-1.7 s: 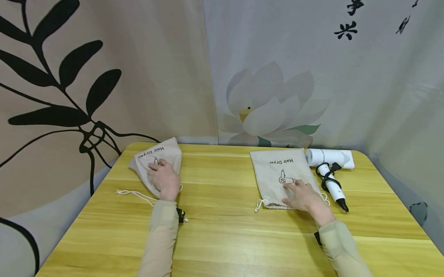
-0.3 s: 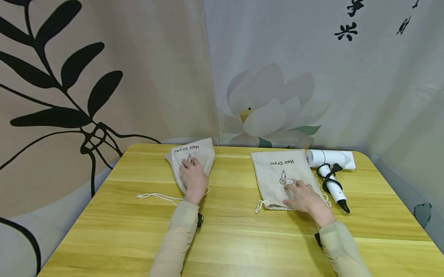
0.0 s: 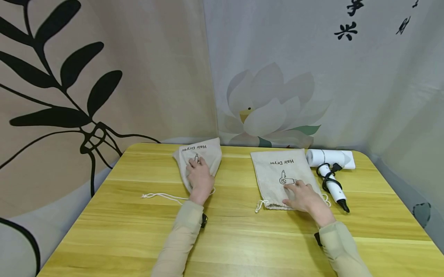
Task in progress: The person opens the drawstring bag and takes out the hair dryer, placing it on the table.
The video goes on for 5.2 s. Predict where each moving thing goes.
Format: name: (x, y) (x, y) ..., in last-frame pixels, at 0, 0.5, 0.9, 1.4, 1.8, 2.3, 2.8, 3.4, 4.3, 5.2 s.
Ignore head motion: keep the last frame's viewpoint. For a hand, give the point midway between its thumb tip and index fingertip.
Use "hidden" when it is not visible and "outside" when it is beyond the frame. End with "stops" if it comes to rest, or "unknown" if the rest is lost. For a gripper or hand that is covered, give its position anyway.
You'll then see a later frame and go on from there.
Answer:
beige drawstring hair dryer bag: (198, 160) (210, 161) (218, 162) (226, 163) (231, 164) (234, 164) stops
left hand: (202, 166) (212, 167) (219, 167) (227, 169) (232, 171) (234, 173) (227, 183) (225, 190) (224, 192) (219, 191)
right hand: (279, 193) (279, 193) (279, 193) (279, 193) (279, 193) (268, 190) (239, 182) (230, 188) (231, 188) (233, 186)

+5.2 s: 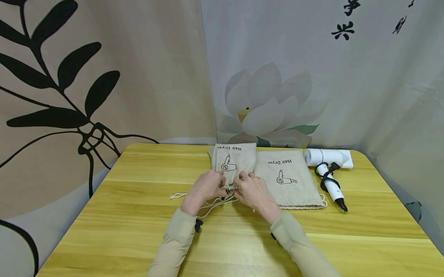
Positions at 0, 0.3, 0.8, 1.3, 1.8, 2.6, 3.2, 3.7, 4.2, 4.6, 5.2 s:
right hand: (232, 186) (233, 187) (233, 187) (234, 186) (236, 185) (240, 186) (241, 185) (243, 185) (245, 184) stops

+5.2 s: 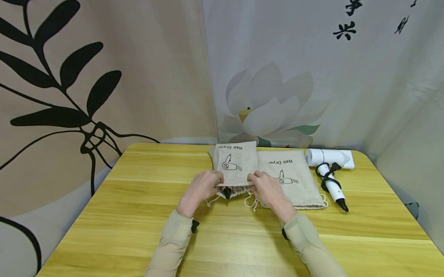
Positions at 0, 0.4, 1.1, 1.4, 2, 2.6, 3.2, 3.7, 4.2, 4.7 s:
left hand: (214, 186) (212, 186) (210, 186) (210, 186) (210, 186) (210, 185) (212, 183) (217, 180) (226, 184) (219, 183)
right hand: (247, 183) (250, 183) (251, 182) (253, 183) (253, 183) (249, 186) (229, 183) (230, 171) (229, 168) (226, 170)

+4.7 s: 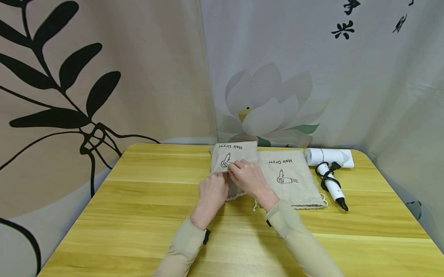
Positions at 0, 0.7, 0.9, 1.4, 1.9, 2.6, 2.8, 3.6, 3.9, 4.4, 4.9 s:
beige drawstring hair dryer bag: (232, 166) (233, 168) (233, 168) (233, 169) (233, 171) (231, 175) stops
left hand: (219, 183) (219, 183) (219, 183) (220, 184) (216, 186) (207, 187) (205, 187) (203, 186) (203, 186) (201, 185) (196, 187)
right hand: (225, 170) (232, 169) (239, 166) (249, 161) (253, 158) (256, 155) (257, 157) (259, 161) (260, 161) (263, 162) (265, 162)

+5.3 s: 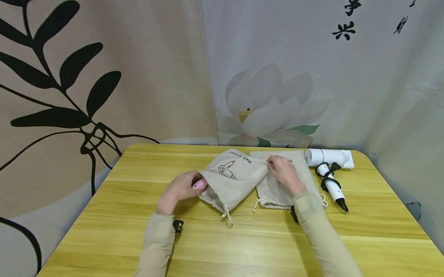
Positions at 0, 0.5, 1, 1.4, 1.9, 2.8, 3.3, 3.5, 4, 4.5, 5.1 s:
left hand: (197, 185) (200, 184) (199, 185) (200, 184) (197, 185) (194, 186) (193, 185) (194, 184) (196, 184) (191, 186) (186, 188)
right hand: (263, 164) (259, 164) (259, 165) (261, 164) (263, 165) (251, 162) (240, 170) (240, 171) (240, 174) stops

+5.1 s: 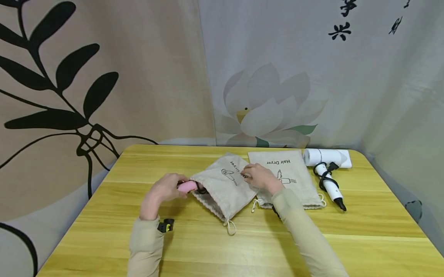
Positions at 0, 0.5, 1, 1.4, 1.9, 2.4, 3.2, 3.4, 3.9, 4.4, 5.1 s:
left hand: (184, 189) (184, 189) (187, 188) (186, 189) (180, 193) (176, 194) (176, 194) (178, 195) (179, 196) (182, 193) (182, 192)
right hand: (238, 176) (232, 168) (230, 171) (230, 171) (230, 171) (230, 171) (231, 172) (230, 174) (231, 177) (234, 177) (234, 181)

